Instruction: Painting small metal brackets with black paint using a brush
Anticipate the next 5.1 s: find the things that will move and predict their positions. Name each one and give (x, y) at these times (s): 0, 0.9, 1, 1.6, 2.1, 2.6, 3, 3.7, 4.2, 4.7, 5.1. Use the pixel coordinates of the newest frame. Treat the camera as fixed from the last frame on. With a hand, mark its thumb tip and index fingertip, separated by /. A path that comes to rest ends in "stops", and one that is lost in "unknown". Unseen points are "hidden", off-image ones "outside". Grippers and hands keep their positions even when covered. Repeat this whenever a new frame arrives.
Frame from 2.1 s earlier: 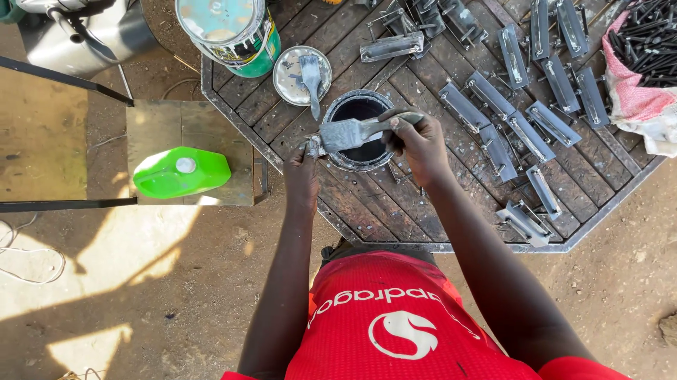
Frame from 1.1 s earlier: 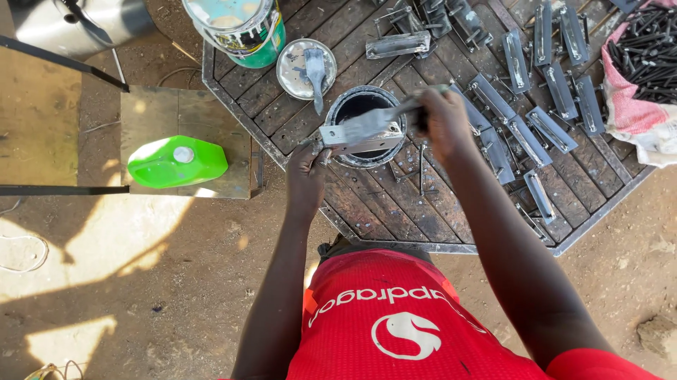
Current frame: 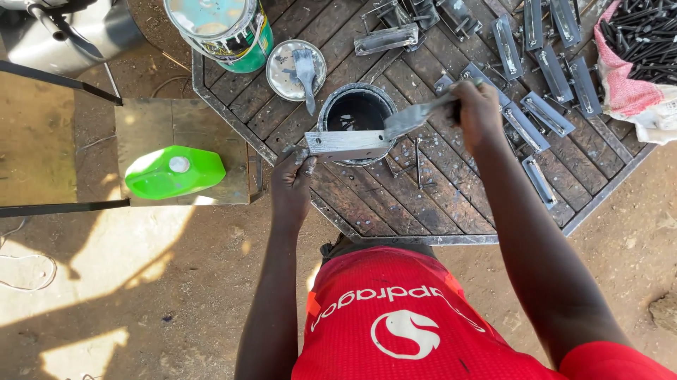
wide paintbrush with grey-green handle: (427, 108) (367, 99) (369, 104) (425, 94) (375, 109) (430, 93) (396, 98) (464, 81) (381, 113) (441, 99) (406, 111)
metal angle bracket with holes: (347, 145) (360, 137) (362, 135) (350, 135) (338, 130) (328, 127) (342, 126) (337, 125) (351, 131) (355, 143) (360, 143)
left hand: (312, 160)/(318, 153) (325, 149)/(333, 143) (322, 148)/(329, 142) (316, 148)/(323, 140) (306, 148)/(310, 145) (291, 148)/(292, 143) (307, 142)/(308, 133) (301, 146)/(303, 142) (312, 147)/(314, 137) (320, 157)/(328, 150) (326, 157)/(333, 150)
right hand: (452, 89)/(445, 96) (401, 78)/(398, 81) (401, 81)/(398, 86) (460, 81)/(448, 83) (400, 98)/(384, 99) (450, 88)/(439, 83) (422, 92)/(408, 85) (488, 88)/(477, 81) (412, 100)/(395, 102) (473, 90)/(457, 89) (436, 90)/(425, 93)

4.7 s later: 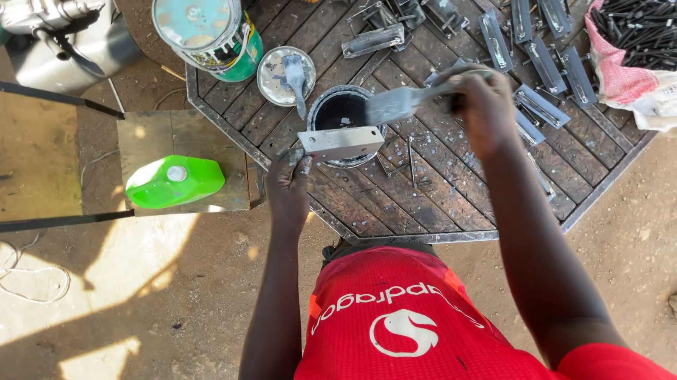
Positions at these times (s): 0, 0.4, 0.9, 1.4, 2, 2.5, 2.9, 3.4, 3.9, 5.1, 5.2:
wide paintbrush with grey-green handle: (420, 96) (388, 109) (413, 99) (365, 116) (352, 114) (352, 114) (352, 114) (352, 114) (383, 95) (351, 111) (373, 89)
metal angle bracket with holes: (341, 144) (346, 143) (319, 147) (308, 152) (330, 132) (309, 175) (318, 185) (301, 183) (292, 145) (330, 139) (335, 141)
left hand: (307, 159)/(315, 152) (313, 159)/(319, 152) (282, 162)/(282, 154) (274, 172)/(272, 167) (303, 165)/(302, 162) (298, 181)/(297, 170) (306, 184)/(300, 186) (280, 203)/(285, 200) (271, 173)/(276, 171) (305, 163)/(303, 169) (304, 167)/(302, 173)
right hand: (453, 85)/(436, 85) (417, 87)/(407, 91) (420, 127)/(410, 110) (382, 161)/(364, 135) (310, 161)/(322, 163) (321, 171)/(325, 164) (319, 171)/(323, 161) (357, 151)/(386, 133) (404, 97)/(406, 87) (364, 92)/(374, 91) (383, 71)/(395, 68)

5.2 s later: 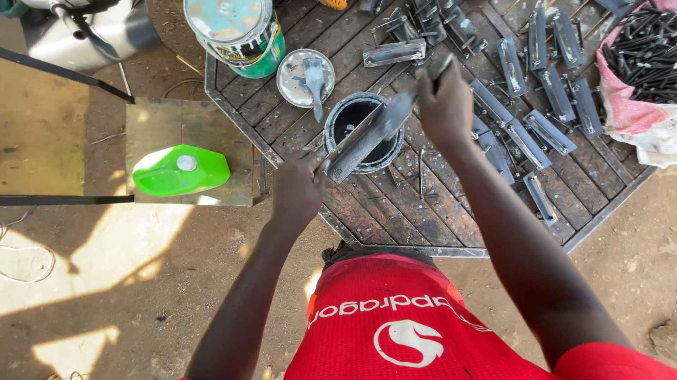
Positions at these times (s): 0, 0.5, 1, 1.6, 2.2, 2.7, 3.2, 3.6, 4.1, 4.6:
wide paintbrush with grey-green handle: (413, 95) (394, 127) (358, 124) (402, 105) (391, 109) (379, 107) (399, 92) (425, 79) (434, 77) (375, 108)
metal angle bracket with holes: (357, 144) (344, 141) (304, 143) (327, 137) (345, 133) (350, 131) stops
left hand: (323, 166)/(319, 172) (312, 160)/(311, 164) (272, 164)/(275, 164) (289, 153)/(291, 157) (317, 148)/(312, 158) (319, 145)/(316, 155) (323, 152)/(313, 143) (314, 148)/(312, 153) (306, 149)/(307, 147) (310, 133)/(316, 143)
right hand: (414, 79)/(426, 77) (399, 126)/(399, 121) (362, 125)/(359, 120) (416, 99)/(416, 105) (407, 93)/(404, 102) (397, 95)/(394, 99) (419, 79)/(417, 88) (450, 67)/(445, 76) (453, 73)/(450, 75) (399, 109)/(390, 101)

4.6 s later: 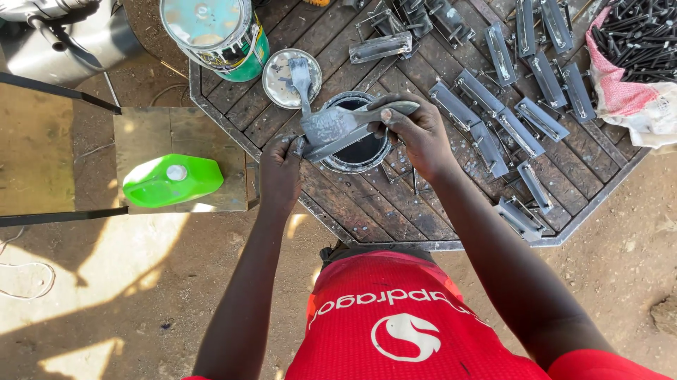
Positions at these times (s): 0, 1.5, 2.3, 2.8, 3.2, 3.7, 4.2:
wide paintbrush with grey-green handle: (357, 118) (400, 109) (414, 90) (391, 100) (390, 115) (425, 105) (428, 84)
metal angle bracket with holes: (341, 137) (337, 139) (332, 134) (343, 136) (350, 145) (340, 146) (352, 144)
left hand: (298, 139)/(306, 149) (291, 141)/(300, 149) (288, 141)/(296, 145) (297, 139)/(302, 147) (306, 146)/(313, 148) (297, 148)/(304, 154) (308, 169)/(315, 163)
right hand: (385, 113)/(376, 105) (420, 108)/(412, 100) (438, 87)/(430, 85) (415, 94)/(406, 93) (414, 88)/(408, 98) (441, 85)/(436, 96) (462, 79)/(450, 78)

